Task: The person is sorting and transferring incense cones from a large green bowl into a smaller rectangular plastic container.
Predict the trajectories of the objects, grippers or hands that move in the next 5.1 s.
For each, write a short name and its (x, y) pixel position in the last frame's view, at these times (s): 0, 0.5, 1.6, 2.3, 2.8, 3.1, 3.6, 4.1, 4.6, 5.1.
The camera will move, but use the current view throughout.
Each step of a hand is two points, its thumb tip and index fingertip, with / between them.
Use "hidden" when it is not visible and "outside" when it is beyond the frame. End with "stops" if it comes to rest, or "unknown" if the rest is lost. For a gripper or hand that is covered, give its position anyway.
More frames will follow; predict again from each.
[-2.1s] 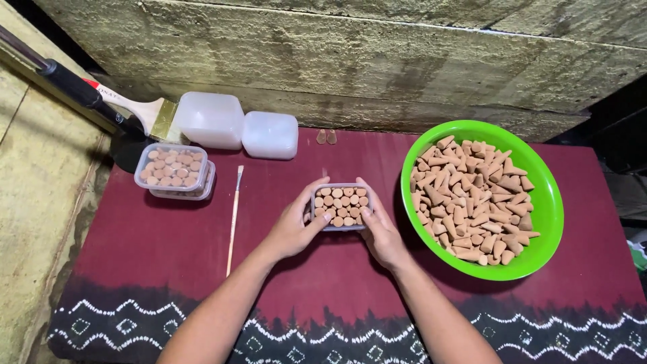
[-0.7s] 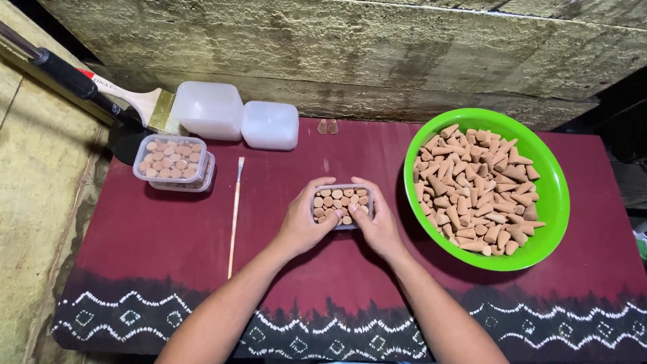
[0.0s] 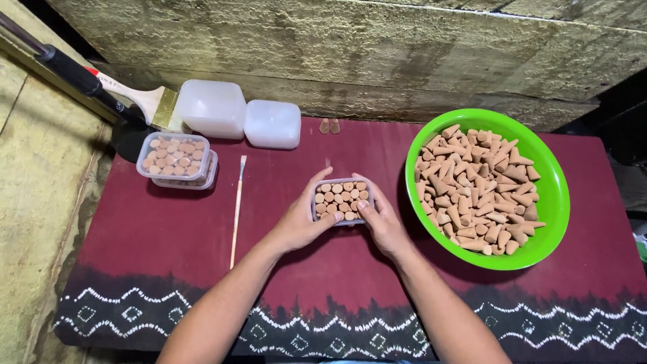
small clear container of incense cones: (342, 201) (343, 200) (346, 214) (332, 195) (346, 194) (336, 200) (333, 205) stops
left hand: (343, 220)/(334, 168) (333, 209)/(334, 173) (339, 206)/(345, 189) (313, 184)/(328, 170) (337, 233)/(327, 163) (324, 223)/(336, 175) (325, 242)/(330, 170) (319, 231)/(330, 188) (321, 219)/(327, 193) (321, 220)/(326, 195)
right hand: (360, 200)/(355, 173) (346, 215)/(355, 172) (349, 202)/(355, 186) (368, 211)/(370, 169) (347, 220)/(371, 173) (348, 223)/(360, 172) (345, 228)/(350, 175) (337, 226)/(326, 199) (336, 222)/(328, 197) (345, 223)/(337, 200)

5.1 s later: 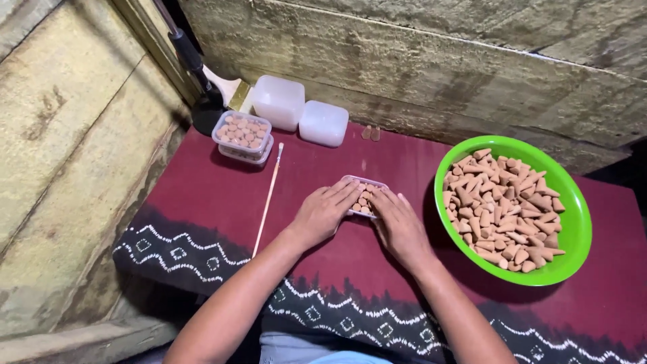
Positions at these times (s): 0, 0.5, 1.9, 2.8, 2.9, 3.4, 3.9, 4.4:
small clear container of incense cones: (363, 198) (364, 197) (390, 203) (387, 202) (388, 204) (381, 189) (369, 189) (367, 189)
left hand: (351, 212)/(360, 191) (351, 214)/(361, 190) (374, 218)/(390, 174) (370, 215)/(388, 166) (365, 219)/(385, 162) (371, 194)/(379, 159) (361, 182)/(368, 160) (361, 177)/(366, 161)
right hand: (373, 219)/(370, 196) (373, 217)/(373, 200) (395, 225)/(406, 181) (388, 220)/(376, 209) (390, 218)/(378, 208) (392, 198)/(406, 156) (368, 190)/(369, 164) (368, 181)/(368, 166)

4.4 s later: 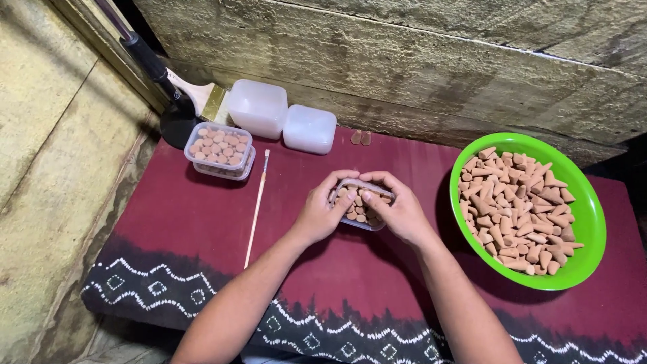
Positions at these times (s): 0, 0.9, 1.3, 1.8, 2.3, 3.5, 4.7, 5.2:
small clear container of incense cones: (361, 204) (376, 199) (376, 217) stops
left hand: (355, 193)/(359, 174) (373, 228)/(350, 157) (362, 242)/(373, 192) (353, 196)/(355, 188) (327, 183)/(347, 167) (445, 191)/(463, 192) (464, 185)/(490, 167) (464, 184)/(493, 161)
right hand: (362, 195)/(360, 178) (395, 195)/(387, 179) (404, 220)/(401, 194) (525, 239)/(518, 232) (505, 221)/(519, 218) (574, 224)/(576, 204) (470, 221)/(470, 201) (496, 173)/(499, 154)

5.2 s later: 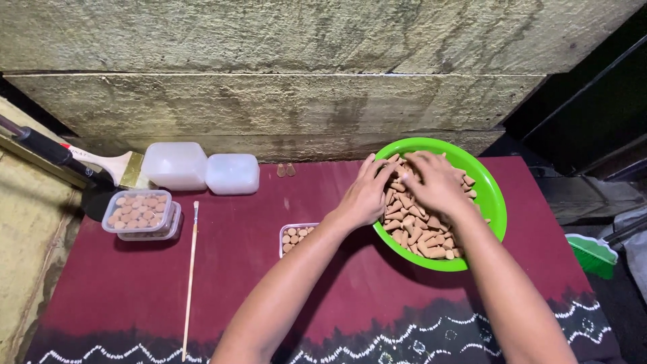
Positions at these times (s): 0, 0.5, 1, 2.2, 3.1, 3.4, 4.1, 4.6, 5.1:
left hand: (379, 190)/(396, 165) (378, 188)/(395, 161) (379, 188)/(394, 160) (389, 187)/(395, 167) (413, 212)/(421, 185) (433, 240)/(444, 204) (399, 168)/(409, 156) (391, 169)/(400, 158) (388, 168)/(398, 158)
right hand: (404, 174)/(404, 156) (404, 220)/(401, 202) (416, 200)/(414, 189) (399, 210)/(392, 188) (439, 209)/(431, 202) (465, 211)/(460, 195) (438, 194)/(442, 167) (398, 238)/(402, 196) (458, 179)/(457, 162)

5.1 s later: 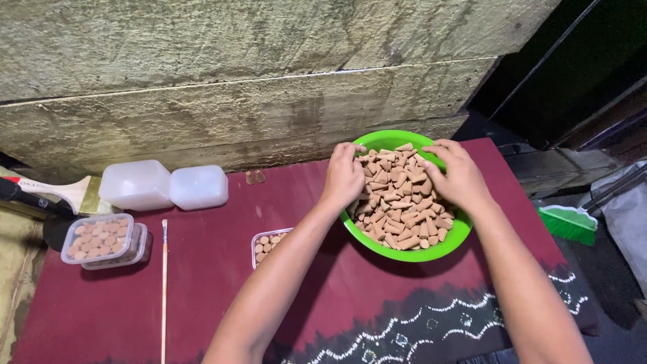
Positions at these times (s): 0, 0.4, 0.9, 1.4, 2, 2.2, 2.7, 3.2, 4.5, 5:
right hand: (426, 167)/(424, 151) (364, 170)/(366, 151) (399, 215)/(392, 200) (386, 231)/(392, 183) (417, 188)/(419, 165) (413, 197)/(420, 174) (366, 217)/(352, 199) (406, 177)/(398, 168) (386, 196)/(377, 178) (384, 215)/(388, 183)

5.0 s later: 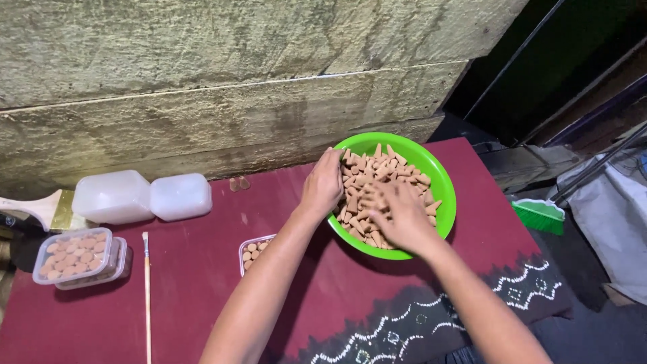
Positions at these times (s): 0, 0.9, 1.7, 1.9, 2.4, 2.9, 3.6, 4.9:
left hand: (336, 167)/(343, 154) (338, 166)/(344, 155) (412, 234)/(421, 210) (420, 214)/(424, 199) (375, 172)/(369, 153) (401, 232)/(401, 213) (327, 175)/(327, 156) (381, 184)/(388, 166)
right hand: (370, 216)/(373, 184) (354, 211)/(352, 180) (434, 182)/(435, 168) (435, 183)/(437, 170) (436, 184)/(437, 173) (439, 182)/(441, 169) (356, 197)/(351, 177) (425, 194)/(416, 183)

